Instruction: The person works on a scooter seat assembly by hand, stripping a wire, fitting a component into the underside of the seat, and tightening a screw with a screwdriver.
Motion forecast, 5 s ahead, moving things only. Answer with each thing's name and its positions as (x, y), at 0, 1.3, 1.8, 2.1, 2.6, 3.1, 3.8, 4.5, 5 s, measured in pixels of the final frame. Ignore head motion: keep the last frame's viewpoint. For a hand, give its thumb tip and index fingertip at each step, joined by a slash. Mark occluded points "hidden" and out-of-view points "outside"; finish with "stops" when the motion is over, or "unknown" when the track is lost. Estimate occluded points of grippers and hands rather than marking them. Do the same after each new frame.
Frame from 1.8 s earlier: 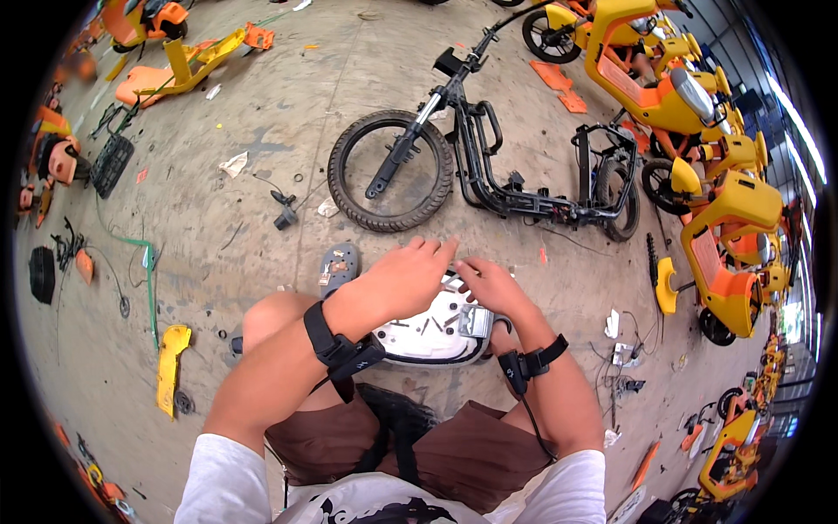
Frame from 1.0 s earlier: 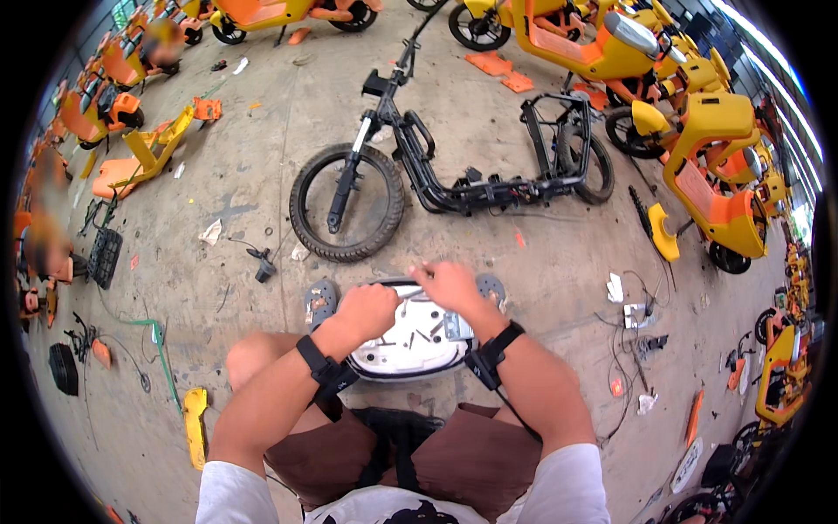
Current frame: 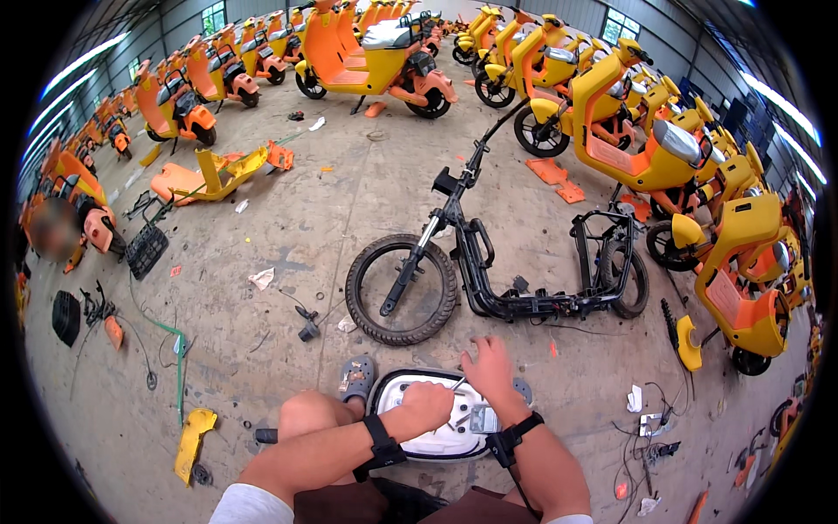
left hand: (441, 409)/(435, 408) (436, 389)/(444, 369) (430, 387)/(434, 376) (426, 392)/(423, 392) (445, 423)/(434, 409) (435, 383)/(442, 372) (445, 428)/(441, 412) (426, 397)/(421, 397) (442, 410)/(429, 407)
right hand: (467, 347)/(476, 338) (428, 401)/(440, 373) (456, 389)/(455, 367) (458, 370)/(463, 346) (445, 383)/(464, 384) (441, 393)/(449, 389) (450, 380)/(447, 374) (463, 384)/(454, 384) (448, 384)/(454, 371)

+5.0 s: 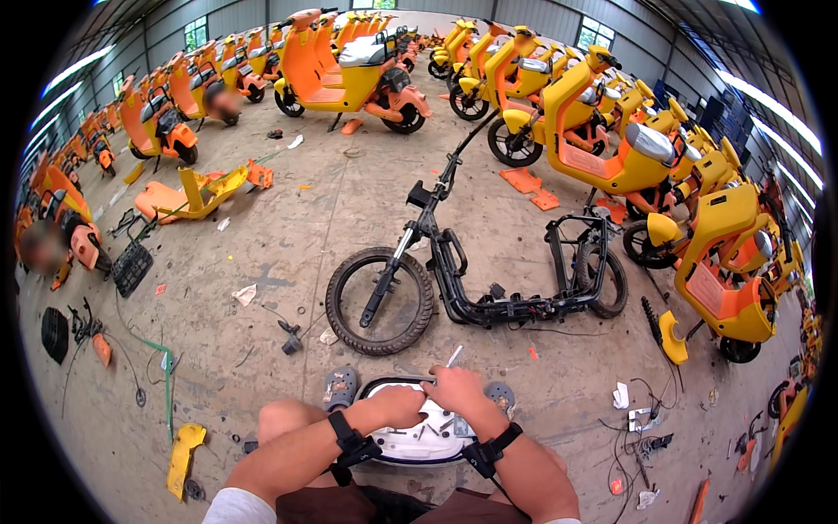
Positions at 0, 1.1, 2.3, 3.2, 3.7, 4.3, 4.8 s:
left hand: (423, 413)/(411, 411) (412, 398)/(407, 388) (412, 421)/(411, 418) (424, 400)/(416, 395) (429, 412)/(415, 408) (427, 421)/(429, 408) (427, 404)/(432, 390)
right hand: (428, 388)/(434, 375) (434, 392)/(428, 396) (436, 396)/(439, 397) (452, 393)/(442, 390) (444, 379)/(444, 373) (438, 399)/(421, 393) (445, 392)/(429, 382)

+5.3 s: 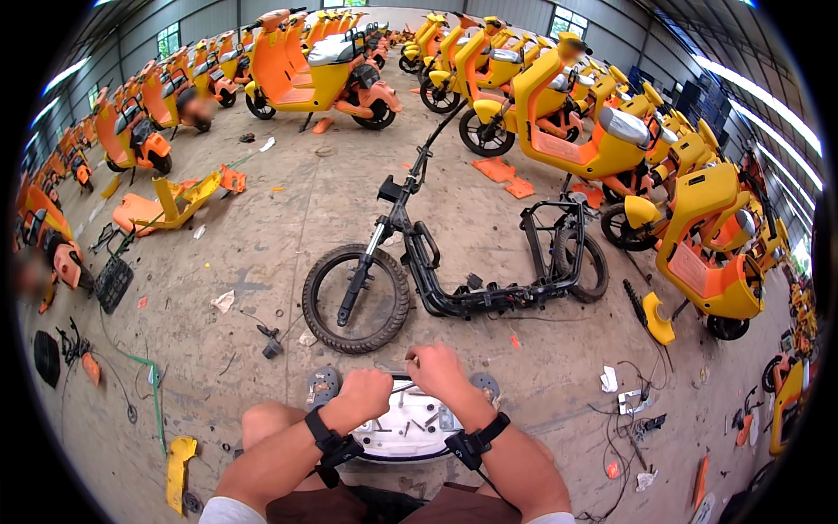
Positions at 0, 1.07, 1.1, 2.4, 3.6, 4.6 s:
silver T-handle wrench: (399, 377) (402, 382) (403, 382) (402, 395) (405, 382) (416, 390)
left hand: (381, 397)/(377, 394) (397, 394)/(388, 389) (396, 395)/(387, 391) (399, 404)/(383, 402) (406, 398)/(388, 401) (419, 403)/(399, 406)
right hand: (412, 366)/(409, 357) (418, 399)/(414, 401) (418, 397)/(414, 399) (415, 383)/(411, 383) (414, 368)/(417, 365) (420, 367)/(416, 363)

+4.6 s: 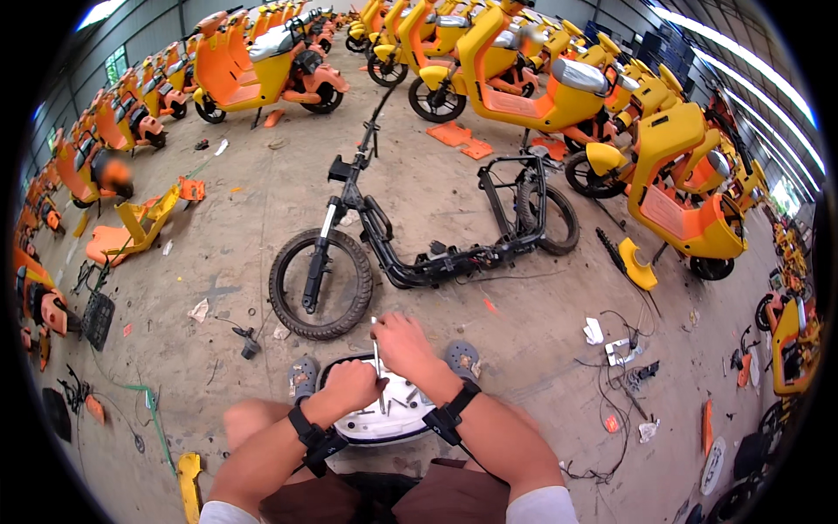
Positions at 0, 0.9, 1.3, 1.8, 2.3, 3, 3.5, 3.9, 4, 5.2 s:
silver T-handle wrench: (380, 368) (376, 352) (374, 339) (371, 369) (371, 361) (340, 355) (357, 357) (368, 358) (371, 356) (358, 355)
left hand: (385, 380)/(367, 387) (387, 390)/(371, 388) (371, 381)/(367, 381) (372, 375)/(355, 381) (368, 375)/(356, 378) (335, 354)/(338, 334) (357, 376)/(343, 377) (381, 384)/(364, 383) (374, 382)/(357, 379) (364, 355)/(350, 353)
right hand: (378, 343)/(375, 340) (382, 340)/(371, 321) (383, 348)/(372, 333) (383, 344)/(374, 330) (373, 361)/(364, 347) (357, 371)/(355, 369) (366, 358)/(364, 348) (374, 360)/(375, 353) (373, 360)/(372, 353) (373, 360)/(367, 352)

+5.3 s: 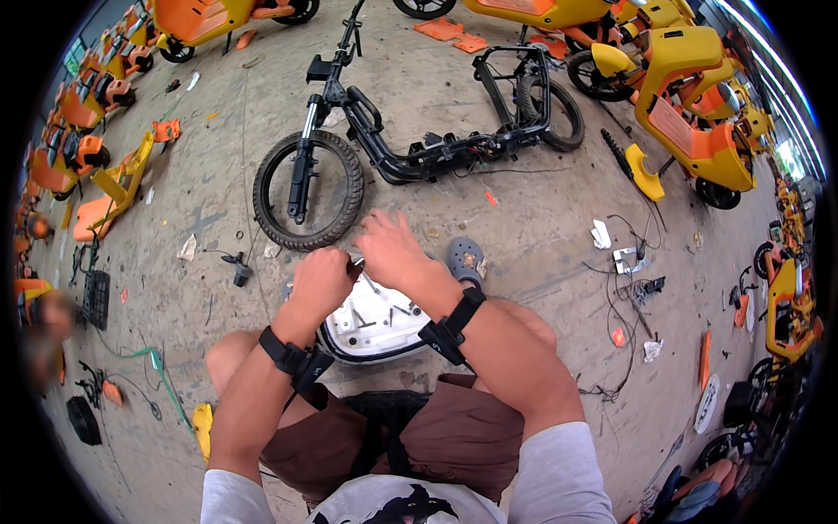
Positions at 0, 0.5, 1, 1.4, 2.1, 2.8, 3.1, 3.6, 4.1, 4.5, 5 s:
left hand: (359, 269)/(342, 271) (376, 293)/(364, 288) (359, 285)/(346, 287) (361, 295)/(346, 299) (350, 267)/(348, 257) (351, 284)/(338, 288) (367, 287)/(353, 281) (360, 280)/(340, 284) (359, 277)/(340, 267) (362, 287)/(346, 289) (357, 269)/(344, 268)
right hand: (370, 258)/(364, 246) (364, 259)/(352, 237) (368, 259)/(361, 244) (357, 252)/(369, 231) (370, 266)/(346, 230) (360, 248)/(369, 242) (366, 256)/(378, 251) (362, 241)/(369, 234) (365, 274)/(361, 263) (360, 245)/(364, 236) (369, 243)/(366, 238)

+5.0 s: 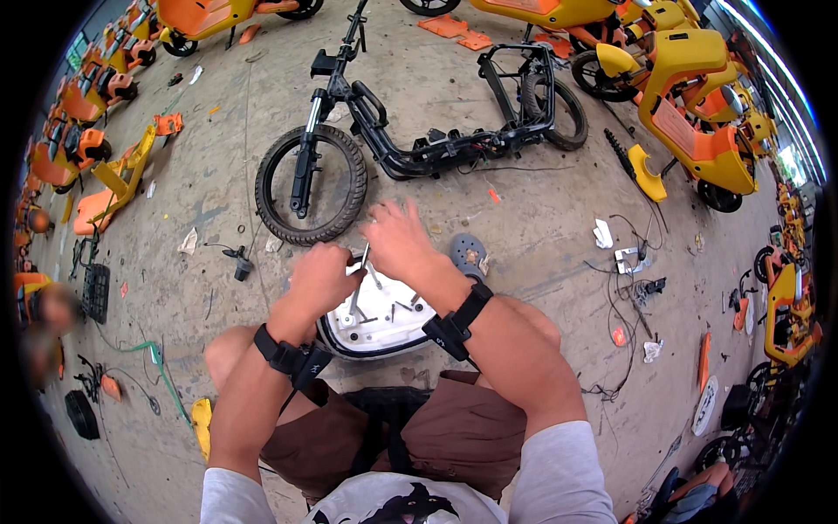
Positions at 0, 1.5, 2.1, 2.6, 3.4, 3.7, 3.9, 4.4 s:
silver T-handle wrench: (363, 263) (364, 264) (359, 265) (355, 272) (369, 276) (360, 280) (362, 283) (361, 276)
left hand: (359, 264)/(346, 263) (361, 278)/(353, 278) (353, 278)/(346, 272) (361, 269)/(357, 243) (365, 264)/(362, 266) (358, 266)/(355, 266) (360, 270)/(356, 268) (367, 288)/(354, 249)
right hand: (372, 238)/(369, 233) (395, 222)/(407, 220) (377, 266)/(376, 266) (291, 473)/(288, 457) outside outside/(319, 518) outside/(321, 514) outside/(311, 498)

